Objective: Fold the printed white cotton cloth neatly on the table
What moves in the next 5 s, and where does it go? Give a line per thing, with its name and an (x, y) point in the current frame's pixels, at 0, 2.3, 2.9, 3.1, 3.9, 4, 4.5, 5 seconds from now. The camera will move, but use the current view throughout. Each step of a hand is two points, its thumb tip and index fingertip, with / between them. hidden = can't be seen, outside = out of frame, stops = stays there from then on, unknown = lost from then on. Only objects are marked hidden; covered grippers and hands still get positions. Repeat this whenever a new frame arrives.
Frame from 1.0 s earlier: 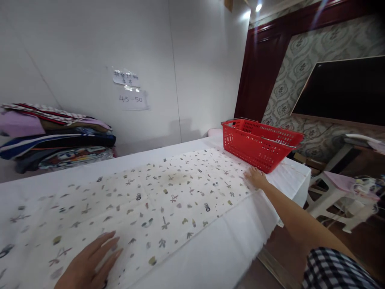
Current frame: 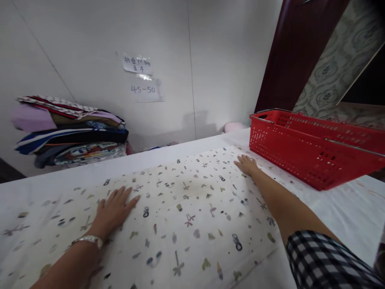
white cotton cloth with small colorful prints: (156, 217) (140, 236) (97, 280) (95, 283) (159, 278) (164, 268) (167, 267) (162, 270)

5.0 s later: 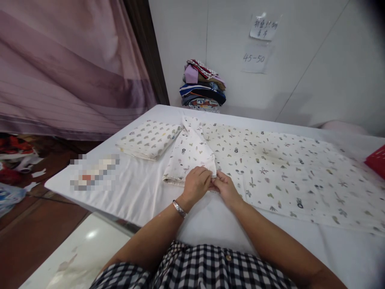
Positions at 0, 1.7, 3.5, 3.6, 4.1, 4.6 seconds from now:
white cotton cloth with small colorful prints: (262, 167) (257, 166) (299, 169) (300, 168) (292, 166) (291, 166)
left hand: (209, 175)/(212, 176) (194, 165)/(201, 157) (263, 194)/(263, 195) (261, 196)/(261, 198) (261, 193)/(262, 195) (248, 194)/(246, 187)

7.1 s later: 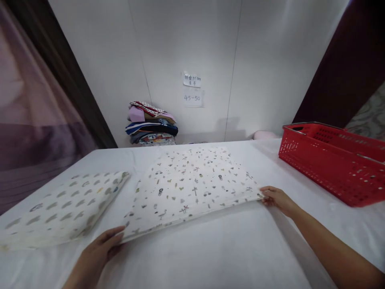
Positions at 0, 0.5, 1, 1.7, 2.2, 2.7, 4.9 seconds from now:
white cotton cloth with small colorful prints: (192, 183) (194, 202) (196, 198) (193, 196) (193, 194) stops
right hand: (262, 192)/(261, 190) (281, 217)/(279, 219) (250, 180)/(247, 182) (239, 172)/(240, 172) (237, 172)/(234, 172) unknown

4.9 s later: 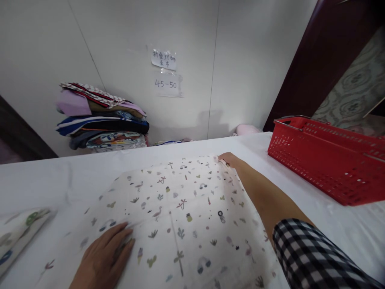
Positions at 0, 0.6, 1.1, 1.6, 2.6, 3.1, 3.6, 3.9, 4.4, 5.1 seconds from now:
white cotton cloth with small colorful prints: (174, 221) (174, 222) (178, 231) (180, 228) (180, 231) (180, 229) (181, 226) (180, 226) stops
left hand: (128, 245)/(133, 233) (127, 245)/(131, 234) (114, 231)/(117, 225) (113, 189)/(109, 195) (115, 181)/(113, 179) (101, 189)/(94, 184) (138, 175)/(140, 173) (147, 172)/(148, 170) (151, 172)/(151, 170) (155, 165)/(155, 167)

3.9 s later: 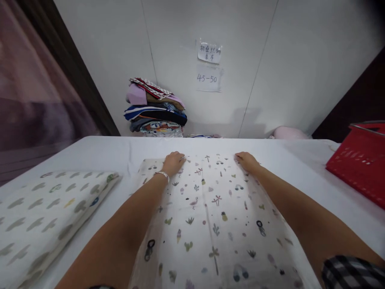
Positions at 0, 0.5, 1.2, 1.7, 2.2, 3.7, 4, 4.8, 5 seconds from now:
white cotton cloth with small colorful prints: (209, 218) (208, 217) (208, 216) (206, 214) (206, 212) (205, 209) (208, 219) (200, 238) (200, 234)
left hand: (184, 159)/(185, 158) (188, 160)/(187, 159) (192, 155)/(191, 156) (193, 156)/(192, 154) (203, 165)/(199, 158) (198, 167)/(195, 160) (178, 227)/(178, 205) outside outside
right hand: (239, 157)/(235, 155) (231, 158)/(231, 159) (229, 154)/(228, 155) (228, 154)/(229, 154) (217, 160)/(218, 157) (248, 174)/(249, 166) (268, 200)/(266, 187) (366, 271)/(344, 254) outside/(362, 275)

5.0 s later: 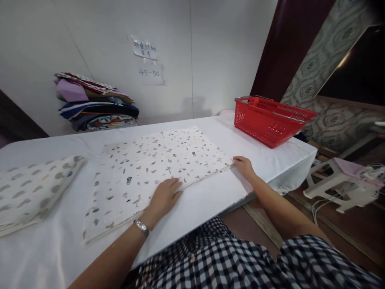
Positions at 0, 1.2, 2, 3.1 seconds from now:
left hand: (181, 191)/(183, 184) (190, 181)/(192, 180) stops

